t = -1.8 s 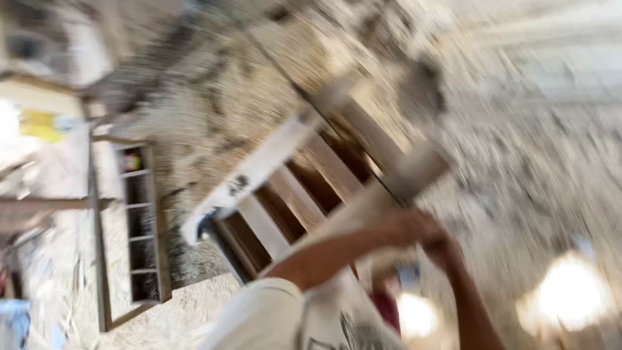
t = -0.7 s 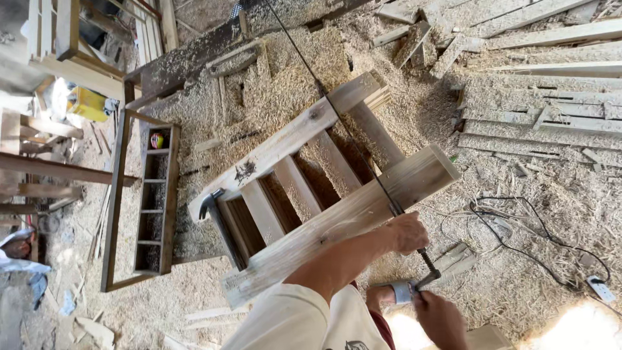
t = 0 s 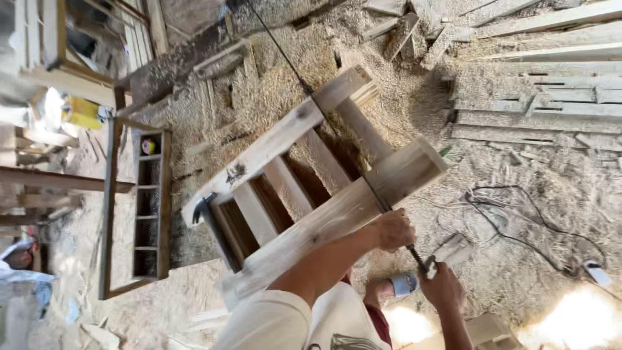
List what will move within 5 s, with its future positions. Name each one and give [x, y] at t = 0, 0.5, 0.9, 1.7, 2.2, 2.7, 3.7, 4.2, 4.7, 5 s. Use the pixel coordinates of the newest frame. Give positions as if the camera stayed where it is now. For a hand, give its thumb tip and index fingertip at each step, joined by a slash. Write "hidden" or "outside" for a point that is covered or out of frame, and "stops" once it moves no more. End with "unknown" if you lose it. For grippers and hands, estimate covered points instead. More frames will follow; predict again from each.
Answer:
black-handled claw hammer: [216, 230] [216, 230] [216, 230] [216, 230] [264, 212] [391, 262] [443, 247] [416, 205] [424, 192] [422, 184]
left hand: [402, 245]/[400, 242] [399, 241]/[398, 242] [400, 244]/[398, 242] [258, 221]/[243, 220] [257, 247]/[251, 247] [226, 172]/[226, 172] [344, 164]/[348, 162] [398, 167]/[405, 152] [392, 172]/[401, 148] [289, 166]/[292, 162]
right hand: [415, 265]/[435, 262] [408, 255]/[420, 271] [414, 256]/[420, 261] [425, 262]/[427, 262] [247, 234]/[251, 232] [383, 249]/[381, 262] [398, 260]/[404, 257] [395, 223]/[400, 232] [396, 208]/[406, 216] [400, 200]/[406, 208]

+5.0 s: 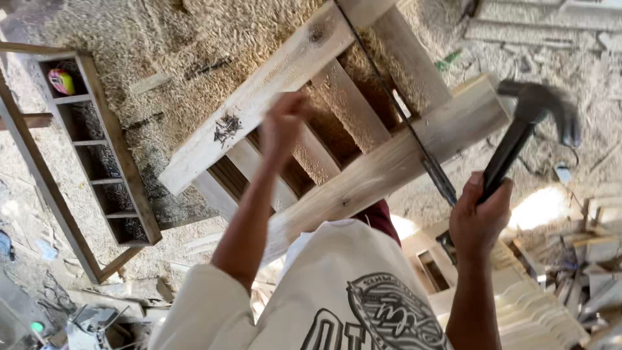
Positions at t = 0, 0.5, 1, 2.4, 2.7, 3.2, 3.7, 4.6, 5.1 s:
black-handled claw hammer: [507, 151] [464, 161] [463, 158] [411, 47] [418, 35] outside [433, 6] outside [396, 55]
left hand: [302, 110]/[305, 104] [230, 118]/[228, 114] [227, 118]/[221, 119] [381, 1]/[378, 8] [365, 9]/outside [283, 86]/[285, 81] [377, 26]/outside [371, 10]/outside [227, 109]/[217, 97]
right hand: [476, 171]/[475, 175] [451, 172]/[447, 186] [441, 179]/[441, 183] [398, 77]/[403, 88] [408, 62]/[414, 68] [400, 31]/[406, 39] [428, 49]/[435, 64] [438, 42]/[438, 47] [390, 79]/[404, 91]

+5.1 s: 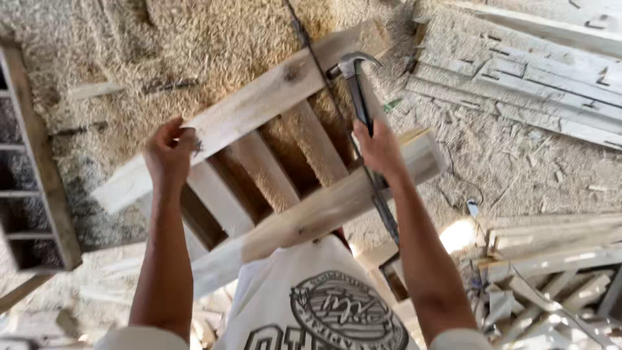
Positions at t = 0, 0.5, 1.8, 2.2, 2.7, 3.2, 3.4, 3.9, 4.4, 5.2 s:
black-handled claw hammer: [362, 109] [381, 100] [334, 211] [286, 170] [289, 158] [269, 166] [296, 156] [265, 162] [279, 183] [301, 243]
left hand: [189, 133]/[179, 119] [151, 159]/[143, 149] [225, 124]/[225, 120] [240, 126]/[240, 124] [215, 123]/[219, 125] [178, 169]/[177, 168] [181, 170]/[179, 170] [177, 170]/[172, 170] [232, 180]/[232, 173] [291, 208]/[294, 209]
right hand: [352, 126]/[363, 137] [368, 117]/[371, 131] [325, 232]/[331, 241] [275, 200]/[286, 205] [264, 185]/[274, 184] [261, 182]/[274, 185] [270, 184]/[278, 184] [261, 182]/[271, 183] [272, 209]/[282, 212] [291, 271]/[296, 276]

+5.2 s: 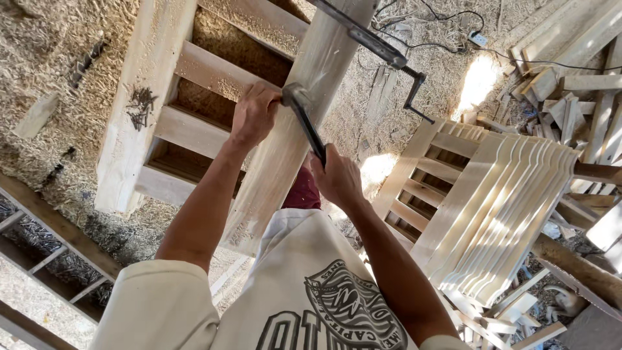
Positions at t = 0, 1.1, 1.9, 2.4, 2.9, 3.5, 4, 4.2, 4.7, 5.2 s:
black-handled claw hammer: [309, 128] [305, 138] [279, 150] stops
small pile of nails: [141, 106] [141, 106] [140, 87] [139, 75] [151, 92] [151, 92] [151, 92] [152, 88] [151, 89] [150, 78]
left hand: [276, 101]/[280, 98] [144, 131]/[115, 115] unknown
right hand: [314, 154]/[324, 160] [300, 159]/[313, 158] [282, 216]/[270, 191] [357, 229]/[359, 234] [324, 238]/[325, 242] [304, 242]/[306, 245] [356, 264]/[351, 269] [347, 257]/[343, 265] [358, 221]/[354, 225] [358, 238]/[353, 244]

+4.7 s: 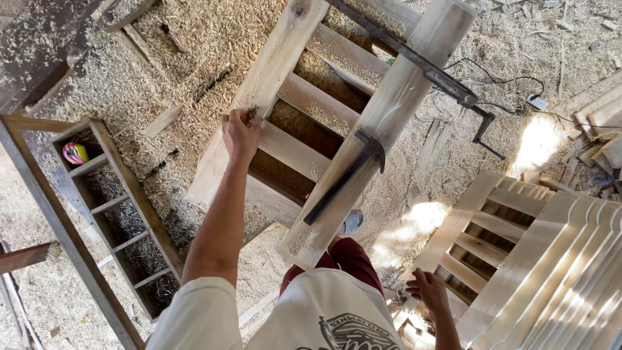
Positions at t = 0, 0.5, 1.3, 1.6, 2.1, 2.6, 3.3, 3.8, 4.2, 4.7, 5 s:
long metal bar clamp: [369, 26] [369, 26] [369, 26] [369, 26] [369, 26] [369, 26] [369, 26] [369, 26] [369, 26] [369, 26] [359, 16]
black-handled claw hammer: [345, 178] [345, 178] [345, 178] [345, 178] [345, 178] [347, 176] [277, 249] [191, 241] stops
left hand: [262, 118]/[243, 111] [254, 112]/[252, 113] [171, 241]/[169, 240] [166, 291]/[171, 293] [190, 298]/[192, 298] [232, 185]/[233, 190] [194, 228]/[191, 226] [181, 250]/[173, 248] [291, 206]/[288, 197] [462, 129]/[479, 96] [459, 105]/[453, 106]
right hand: [415, 264]/[409, 269] [412, 284]/[406, 291] [241, 134]/[243, 119] [238, 133]/[242, 131] [155, 283]/[161, 280] [296, 192]/[319, 199] [275, 283]/[284, 271] [247, 298]/[255, 284] [395, 258]/[400, 253] [491, 142]/[514, 138] [454, 149]/[461, 166]

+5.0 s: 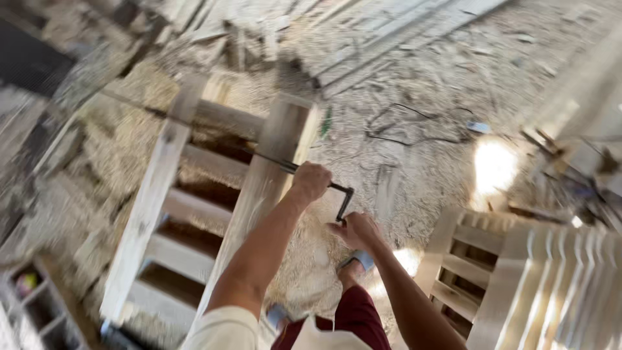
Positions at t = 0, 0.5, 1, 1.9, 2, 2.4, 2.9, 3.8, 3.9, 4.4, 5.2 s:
long metal bar clamp: [214, 134] [205, 140] [185, 142] [70, 260] [80, 285] [116, 290] [90, 298] stops
slatted wooden frame: [199, 212] [199, 212] [199, 212] [199, 212] [199, 212] [199, 212] [196, 217] [249, 307] [260, 315] [355, 317] outside
left hand: [324, 184]/[321, 184] [318, 188]/[310, 190] [301, 198]/[295, 204] [147, 344]/[155, 331] outside outside [125, 292]/[114, 290] [187, 302]/[192, 297] [199, 310]/[205, 292] [355, 333]/[351, 312] outside
right hand: [327, 226]/[344, 239] [353, 214]/[354, 214] [317, 169]/[323, 172] [64, 301]/[75, 303] [44, 326]/[57, 329] outside [231, 301]/[239, 307] outside outside outside outside

